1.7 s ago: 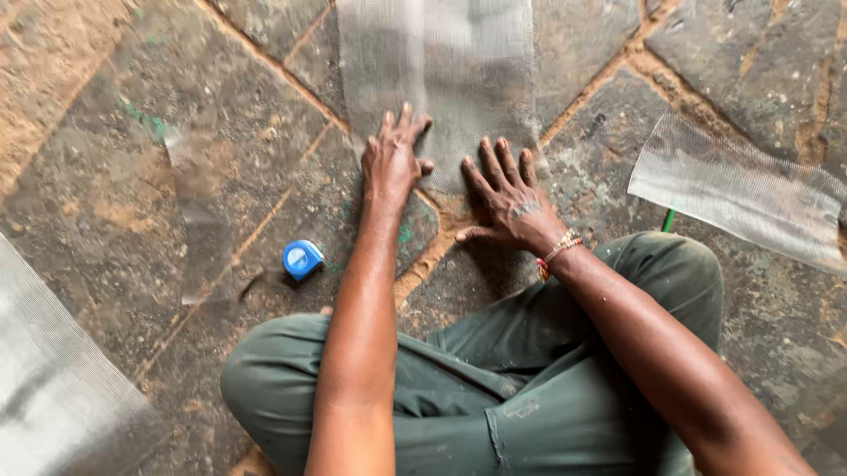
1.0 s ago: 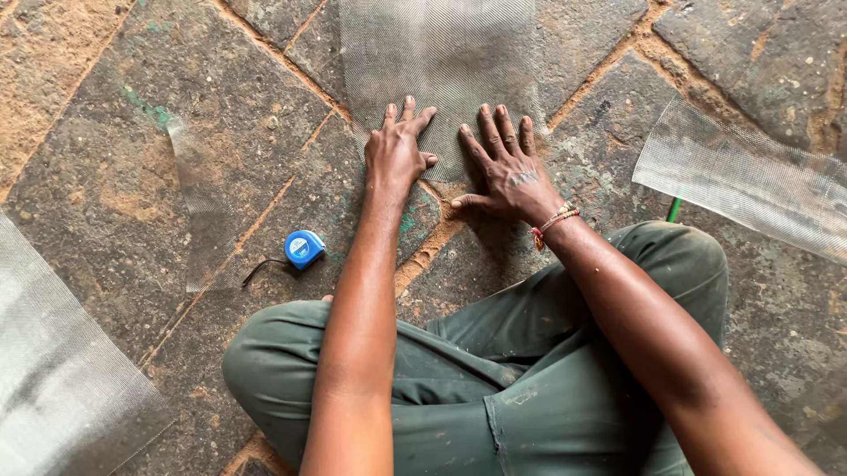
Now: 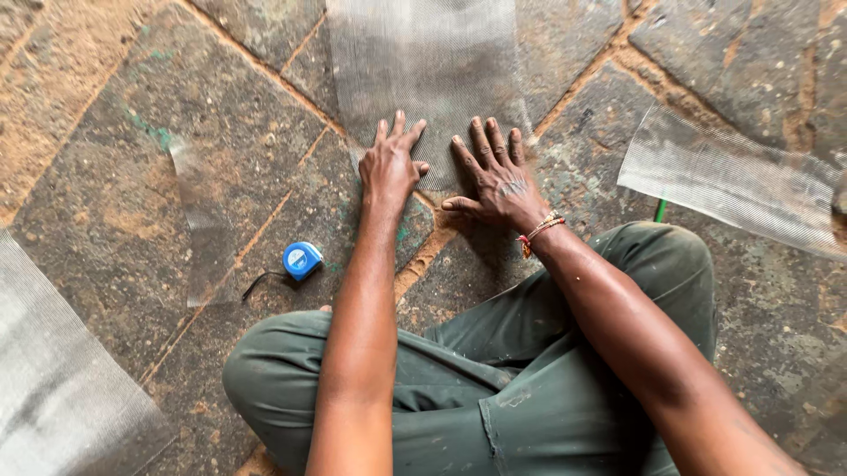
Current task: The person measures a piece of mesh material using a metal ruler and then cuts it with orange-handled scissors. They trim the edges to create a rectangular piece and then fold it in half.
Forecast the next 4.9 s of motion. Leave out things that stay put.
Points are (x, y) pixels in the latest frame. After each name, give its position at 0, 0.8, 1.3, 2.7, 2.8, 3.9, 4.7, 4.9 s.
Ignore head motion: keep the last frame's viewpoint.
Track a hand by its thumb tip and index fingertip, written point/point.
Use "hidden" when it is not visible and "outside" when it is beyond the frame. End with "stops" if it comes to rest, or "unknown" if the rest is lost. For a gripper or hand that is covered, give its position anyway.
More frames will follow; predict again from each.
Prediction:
blue tape measure: (302, 260) (334, 225) (359, 197) (340, 171) (338, 167) (371, 163) (375, 150) (374, 149)
square wire mesh piece: (429, 82) (429, 82) (429, 82) (429, 82) (429, 82) (429, 82) (451, 45) (448, 38)
left hand: (430, 163)/(425, 114) (346, 233)/(300, 215) (372, 182)/(362, 169) (371, 153)/(366, 152) (370, 151)/(362, 149) (395, 147)/(392, 142) (390, 131)/(389, 123) (390, 132)/(385, 116)
right hand: (443, 206)/(457, 134) (451, 172)/(477, 93) (438, 191)/(443, 132) (542, 94)/(571, 66) (535, 103)/(562, 71) (564, 92)/(578, 66) (563, 62)/(570, 34) (557, 62)/(567, 36)

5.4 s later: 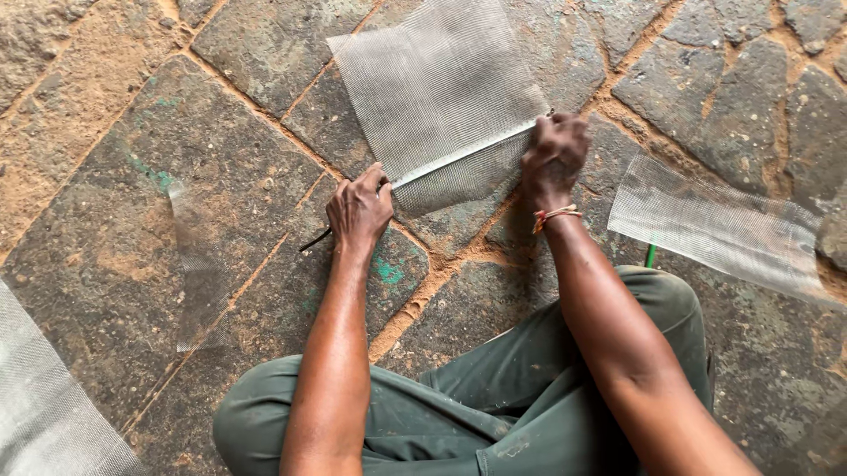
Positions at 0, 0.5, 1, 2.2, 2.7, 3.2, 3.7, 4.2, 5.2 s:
blue tape measure: (371, 198) (377, 205) (384, 207) (378, 201) (385, 203) (381, 204) (382, 210) (385, 213) (396, 216)
left hand: (386, 179)/(382, 168) (383, 182)/(389, 176) (391, 190)/(393, 190) (387, 180)/(392, 178) (395, 182)/(402, 180) (387, 196)/(394, 188) (383, 195)/(397, 183) (392, 194)/(399, 185) (403, 202)/(404, 194)
right hand: (539, 120)/(539, 115) (470, 155)/(527, 117) (469, 157)/(522, 115) (451, 174)/(515, 130) (446, 172)/(509, 119) (448, 179)/(513, 127) stops

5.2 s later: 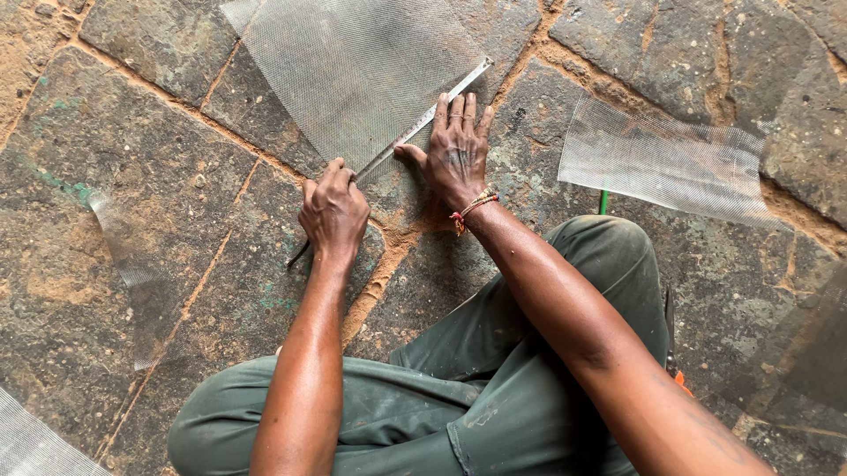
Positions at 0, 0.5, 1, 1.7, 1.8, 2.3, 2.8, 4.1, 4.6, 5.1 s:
square wire mesh piece: (360, 63) (358, 62) (351, 100) stops
right hand: (389, 146)/(446, 87) (391, 145)/(444, 82) (390, 145)/(442, 83) (390, 147)/(442, 84) (390, 146)/(443, 84) (391, 146)/(442, 84) (394, 144)/(442, 80) (391, 143)/(453, 62) (391, 143)/(448, 81) (391, 143)/(445, 82)

